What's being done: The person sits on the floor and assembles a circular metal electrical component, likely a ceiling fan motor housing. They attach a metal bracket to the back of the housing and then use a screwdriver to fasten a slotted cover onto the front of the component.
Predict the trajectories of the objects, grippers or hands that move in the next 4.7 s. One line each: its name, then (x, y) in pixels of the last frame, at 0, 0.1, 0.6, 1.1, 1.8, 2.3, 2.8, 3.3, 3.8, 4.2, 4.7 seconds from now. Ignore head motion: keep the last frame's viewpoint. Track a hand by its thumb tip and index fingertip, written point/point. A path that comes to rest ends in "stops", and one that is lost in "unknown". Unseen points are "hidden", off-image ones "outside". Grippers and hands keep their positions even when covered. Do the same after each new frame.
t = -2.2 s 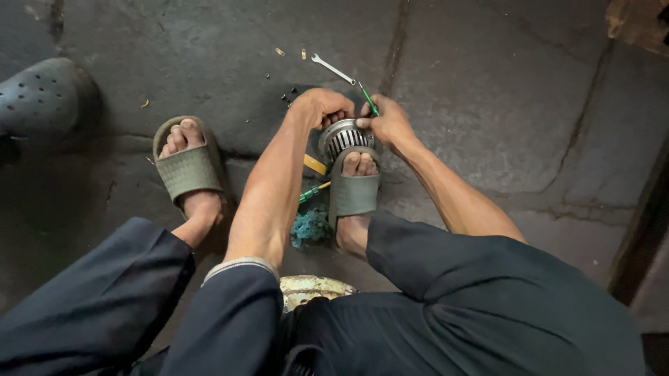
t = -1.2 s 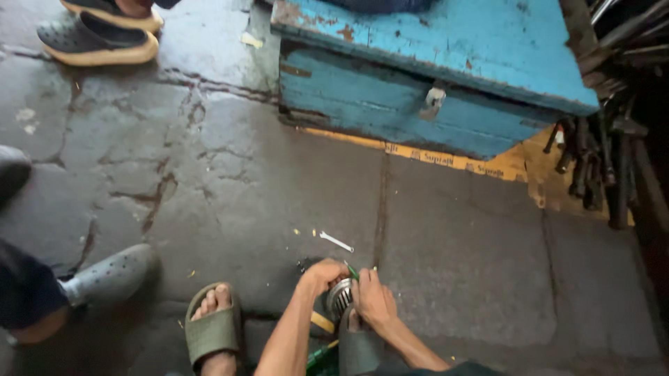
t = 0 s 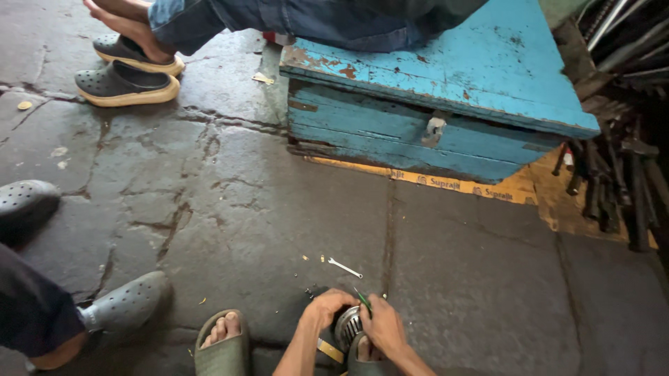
round metal housing with slotted cover: (350, 324) (350, 321) (347, 316) (347, 313) (351, 306) (352, 305) (351, 303) (353, 305) (354, 303) (356, 306) (369, 306)
small green screwdriver: (364, 300) (363, 298) (361, 292) (358, 289) (356, 287) (356, 286) (359, 287) (360, 287) (358, 285) (360, 286) (385, 281)
left hand: (356, 300)/(360, 301) (357, 299)/(359, 300) (354, 294)/(358, 298) (355, 299)/(360, 293) (356, 308)/(358, 295) (357, 304)/(357, 293) (356, 303)/(357, 292) (358, 303)/(358, 292) (360, 303)/(359, 293) (361, 306)/(362, 294) (371, 303)/(361, 297)
right hand: (363, 306)/(369, 303) (362, 306)/(370, 301) (360, 304)/(370, 297) (359, 300)/(369, 294) (358, 296)/(366, 293) (358, 297)/(367, 292) (358, 297)/(369, 291) (359, 297)/(369, 291) (360, 297)/(369, 292) (363, 299)/(371, 291) (381, 289)/(389, 281)

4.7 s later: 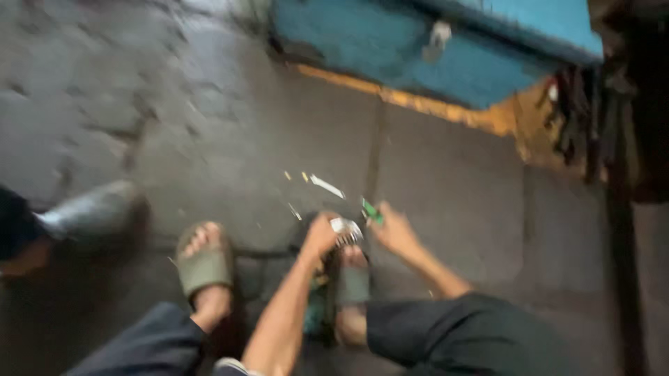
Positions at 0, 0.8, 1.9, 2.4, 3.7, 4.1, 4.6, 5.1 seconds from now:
round metal housing with slotted cover: (346, 231) (349, 233) (348, 233) (349, 234) (335, 247) stops
small green screwdriver: (371, 211) (349, 224) (354, 229) (357, 228) (346, 228) stops
left hand: (349, 228)/(338, 221) (348, 229)/(342, 220) (352, 231)/(343, 222) (353, 228)/(344, 222) (339, 227)/(341, 225) (339, 227)/(344, 225) (334, 223)/(337, 222) (336, 222)/(340, 220)
right hand: (366, 219)/(375, 211) (348, 225)/(354, 220) (354, 230)/(357, 226) (353, 227)/(358, 220) (353, 228)/(354, 222) (353, 227)/(353, 221) (352, 227)/(352, 221) (348, 231)/(348, 225)

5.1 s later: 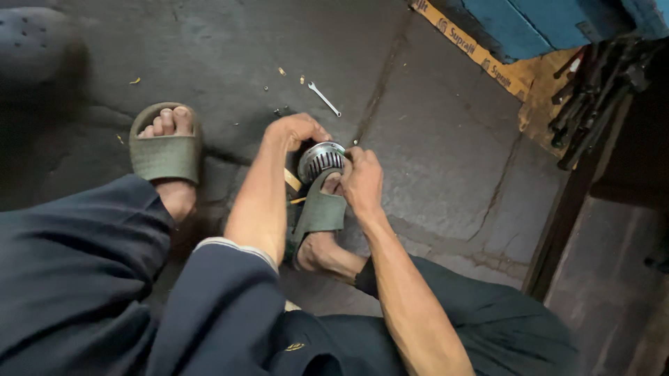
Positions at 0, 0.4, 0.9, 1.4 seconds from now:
round metal housing with slotted cover: (322, 162) (330, 159) (334, 150) (337, 151)
left hand: (329, 140)/(334, 138) (335, 139)/(337, 140) (330, 155)/(334, 137) (330, 155)/(336, 136)
right hand: (346, 158)/(348, 152) (352, 154)/(353, 150) (349, 147)/(355, 141) (351, 140)/(354, 147)

